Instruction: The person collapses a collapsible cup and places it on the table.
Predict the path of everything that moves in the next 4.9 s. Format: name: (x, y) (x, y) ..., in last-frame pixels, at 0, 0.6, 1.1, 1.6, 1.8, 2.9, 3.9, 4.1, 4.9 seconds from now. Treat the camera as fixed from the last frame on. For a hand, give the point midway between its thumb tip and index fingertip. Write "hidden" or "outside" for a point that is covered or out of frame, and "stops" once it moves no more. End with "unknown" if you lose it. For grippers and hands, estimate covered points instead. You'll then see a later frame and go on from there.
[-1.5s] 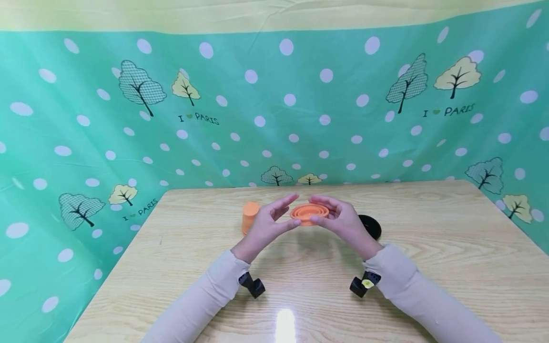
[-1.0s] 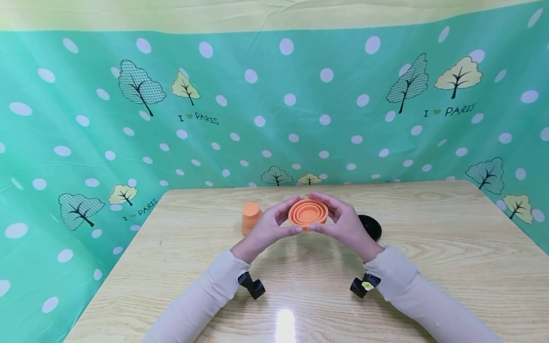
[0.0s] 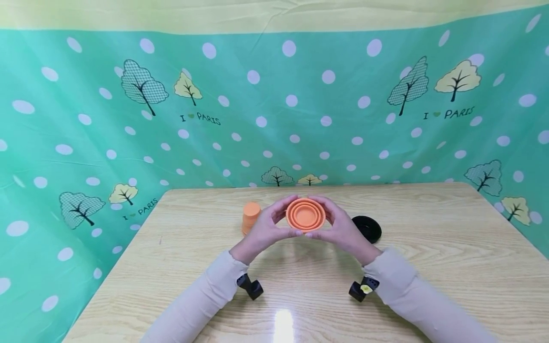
orange collapsible cup: (305, 215) (307, 224) (310, 226) (313, 229) (314, 231) (317, 230) (322, 238) stops
orange collapsible cup: (250, 217) (250, 217) (250, 217) (250, 217) (250, 217) (256, 221) (270, 220) (275, 220) (291, 226)
left hand: (296, 213) (265, 204) (247, 198) (248, 203) (248, 206) (251, 210) (264, 210) (271, 212) (292, 220)
right hand: (304, 216) (305, 223) (311, 225) (312, 229) (311, 230) (313, 231) (313, 221) (308, 219) (303, 217)

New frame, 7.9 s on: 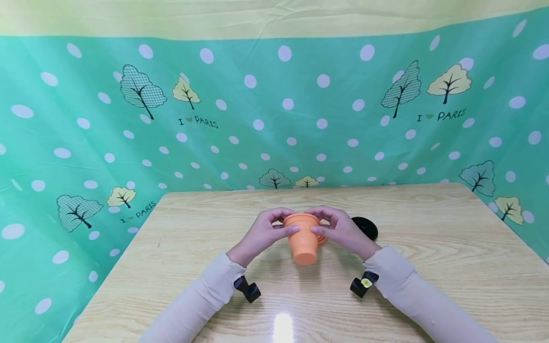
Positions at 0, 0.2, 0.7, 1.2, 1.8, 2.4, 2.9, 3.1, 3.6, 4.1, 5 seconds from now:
orange collapsible cup: (303, 237) (302, 237) (304, 234) (311, 223) (306, 220) (304, 232) (306, 236) (308, 230) (310, 227) (306, 230) (307, 231)
left hand: (297, 223) (296, 223) (296, 219) (295, 210) (295, 209) (298, 216) (303, 218) (299, 211) stops
right hand: (304, 222) (303, 222) (306, 220) (313, 211) (312, 210) (306, 219) (304, 224) (309, 219) (313, 215) (309, 218) (309, 221)

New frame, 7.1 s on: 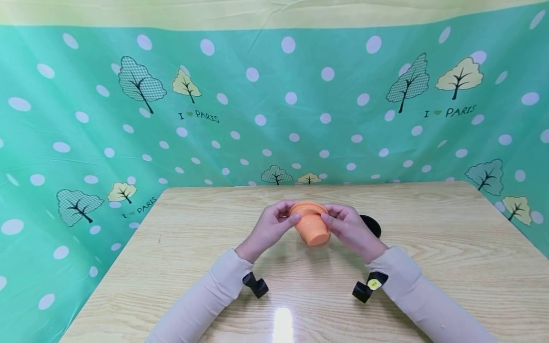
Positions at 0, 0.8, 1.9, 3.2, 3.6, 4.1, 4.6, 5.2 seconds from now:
orange collapsible cup: (311, 225) (310, 235) (309, 228) (309, 228) (308, 227) (307, 224) (309, 221) (310, 210)
left hand: (299, 212) (306, 221) (301, 213) (304, 219) (303, 219) (302, 219) (301, 211) (301, 203)
right hand: (316, 214) (306, 225) (312, 219) (311, 215) (310, 219) (306, 219) (310, 213) (315, 204)

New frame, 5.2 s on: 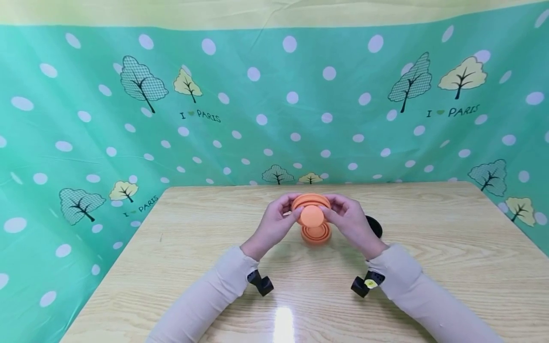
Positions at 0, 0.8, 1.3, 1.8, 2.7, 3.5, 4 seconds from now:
orange collapsible cup: (311, 210) (305, 218) (304, 229) (308, 217) (308, 217) (304, 219) (301, 225)
left hand: (302, 203) (301, 205) (304, 216) (296, 203) (300, 211) (299, 208) (301, 213)
right hand: (316, 204) (310, 211) (301, 226) (307, 215) (309, 215) (306, 218) (301, 219)

